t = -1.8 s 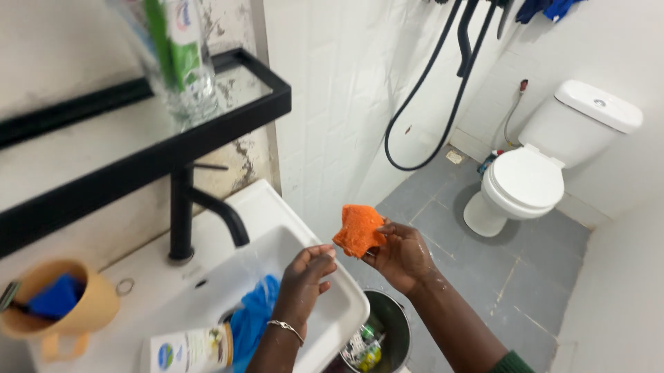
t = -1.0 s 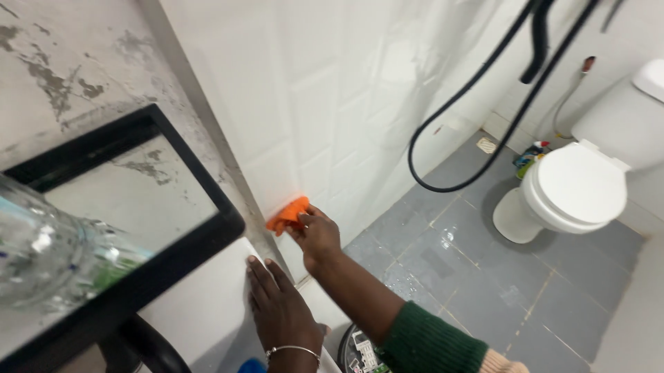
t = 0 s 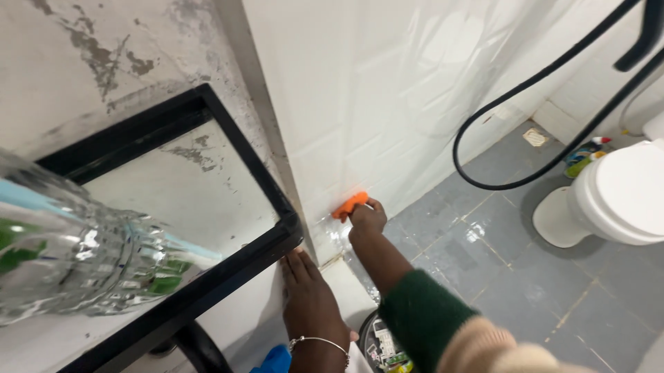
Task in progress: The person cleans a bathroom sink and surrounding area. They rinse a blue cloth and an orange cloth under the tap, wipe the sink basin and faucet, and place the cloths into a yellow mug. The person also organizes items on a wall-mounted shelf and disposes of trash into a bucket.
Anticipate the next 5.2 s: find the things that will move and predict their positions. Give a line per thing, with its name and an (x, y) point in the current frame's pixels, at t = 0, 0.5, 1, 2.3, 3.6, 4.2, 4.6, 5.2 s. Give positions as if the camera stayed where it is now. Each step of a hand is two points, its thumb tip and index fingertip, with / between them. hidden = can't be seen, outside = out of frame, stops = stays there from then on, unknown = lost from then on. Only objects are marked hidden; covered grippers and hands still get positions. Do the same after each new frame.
orange cloth: (351, 204) (348, 208) (312, 225) outside outside outside outside outside
left hand: (360, 336)/(293, 250) (354, 345)/(290, 255) (348, 341)/(285, 255) outside outside/(213, 367) outside outside outside
right hand: (357, 205)/(360, 198) (355, 206)/(349, 204) (317, 225)/(315, 219) outside outside outside outside outside

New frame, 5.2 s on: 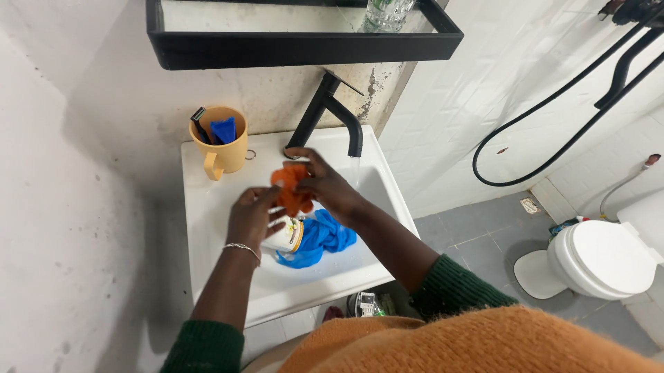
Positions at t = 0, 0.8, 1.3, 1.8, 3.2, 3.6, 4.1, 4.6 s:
orange cloth: (292, 188) (284, 139) (234, 121) (222, 135) (214, 143) stops
yellow mug: (220, 142) (219, 144) (216, 151) (224, 161) (211, 149) stops
white plastic bottle: (284, 235) (284, 235) (284, 235) (284, 235) (265, 232) (323, 209) (365, 205) (380, 210)
left hand: (277, 186)/(275, 192) (230, 144)/(216, 108) (200, 120)/(203, 109) (204, 129)/(211, 119) (248, 223)/(246, 233) (304, 216)/(307, 219) (331, 195)/(343, 214) (310, 207)/(328, 222)
right hand: (295, 181)/(288, 155) (283, 141)/(285, 124) (238, 132)/(225, 106) (227, 145)/(210, 119) (326, 198)/(314, 203) (337, 197)/(349, 185) (380, 227)/(378, 187) (409, 224)/(406, 191)

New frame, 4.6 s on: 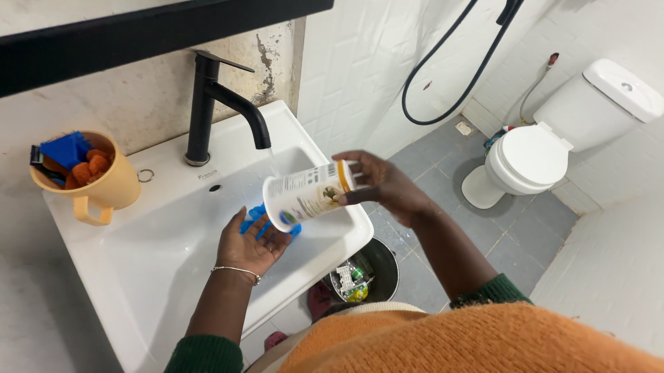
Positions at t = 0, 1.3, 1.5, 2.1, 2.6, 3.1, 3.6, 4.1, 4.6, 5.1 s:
orange cloth: (88, 169) (88, 169) (88, 169) (88, 169) (88, 169) (88, 169) (88, 169) (88, 169) (75, 220) (152, 245)
blue mesh cloth: (259, 219) (278, 239) (289, 228) (260, 251) (274, 216) (270, 207) (205, 279) (272, 225) (187, 309) (254, 241)
yellow mug: (88, 177) (88, 177) (88, 177) (88, 177) (88, 177) (88, 177) (88, 177) (90, 191) (76, 226) (153, 252)
white plastic bottle: (308, 194) (342, 291) stops
left hand: (243, 207)/(270, 215) (279, 232)/(267, 228) (275, 214)/(288, 213) (242, 202)/(264, 199) (249, 205)/(263, 200) (222, 236)/(215, 234) (138, 213)/(99, 225) (100, 208)/(117, 220) (83, 257)/(102, 256) (146, 285)/(157, 272)
right hand: (340, 200)/(333, 164) (289, 223)/(290, 219) (285, 201)/(280, 204) (225, 205)/(236, 223) (280, 181)/(270, 203) (287, 205)/(274, 181) (215, 300)/(204, 270) (286, 244)/(270, 220) (215, 311)/(209, 287) (270, 262)/(258, 229)

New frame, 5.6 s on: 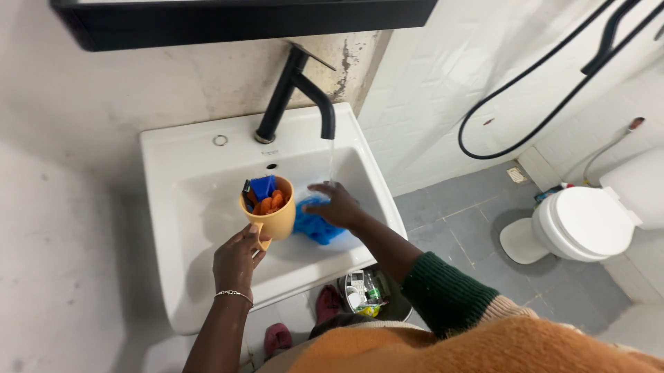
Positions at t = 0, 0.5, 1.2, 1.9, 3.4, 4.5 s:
orange cloth: (270, 203) (255, 193) (267, 196) (477, 297) outside outside
yellow mug: (269, 209) (256, 199) (264, 204) (488, 313) outside outside
left hand: (254, 227)/(261, 226) (237, 221)/(250, 222) (248, 218)/(259, 225) (414, 268)/(409, 284) outside outside
right hand: (303, 209)/(310, 189) (313, 93)/(339, 76) (313, 131)/(344, 90) (453, 327)/(465, 266) outside outside

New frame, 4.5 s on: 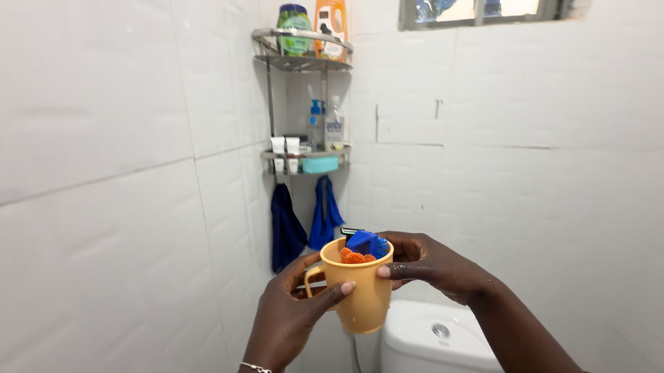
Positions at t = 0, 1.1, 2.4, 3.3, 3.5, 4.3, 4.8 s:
yellow mug: (357, 284) (287, 76) outside outside outside (296, 13) (293, 17)
green jar with dark blue lid: (295, 31) (295, 31) (295, 31) outside outside outside outside
left hand: (355, 276)/(325, 254) (296, 87)/(274, 88) outside outside outside outside outside
right hand: (380, 267)/(364, 243) (314, 89)/(316, 88) outside outside outside (294, 23)/(316, 23) (303, 26)/(298, 21)

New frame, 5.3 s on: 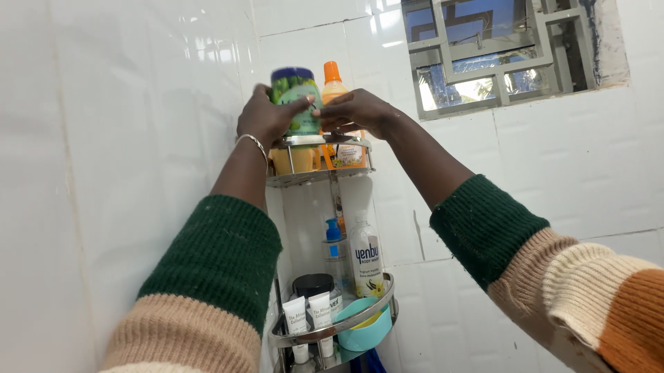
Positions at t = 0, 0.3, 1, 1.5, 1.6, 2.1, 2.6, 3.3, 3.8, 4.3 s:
green jar with dark blue lid: (296, 103) (298, 132) (254, 140) (254, 140) (254, 140) hidden hidden hidden hidden hidden
left hand: (313, 101)/(278, 99) (310, 127)/(287, 133) (283, 127)/(262, 112) (279, 251)/(262, 240) (277, 281)/(267, 271) outside outside unknown
right hand: (319, 115)/(320, 116) (323, 126)/(327, 132) (340, 133)/(338, 125) (367, 234)/(350, 220) (370, 270)/(352, 258) outside outside unknown

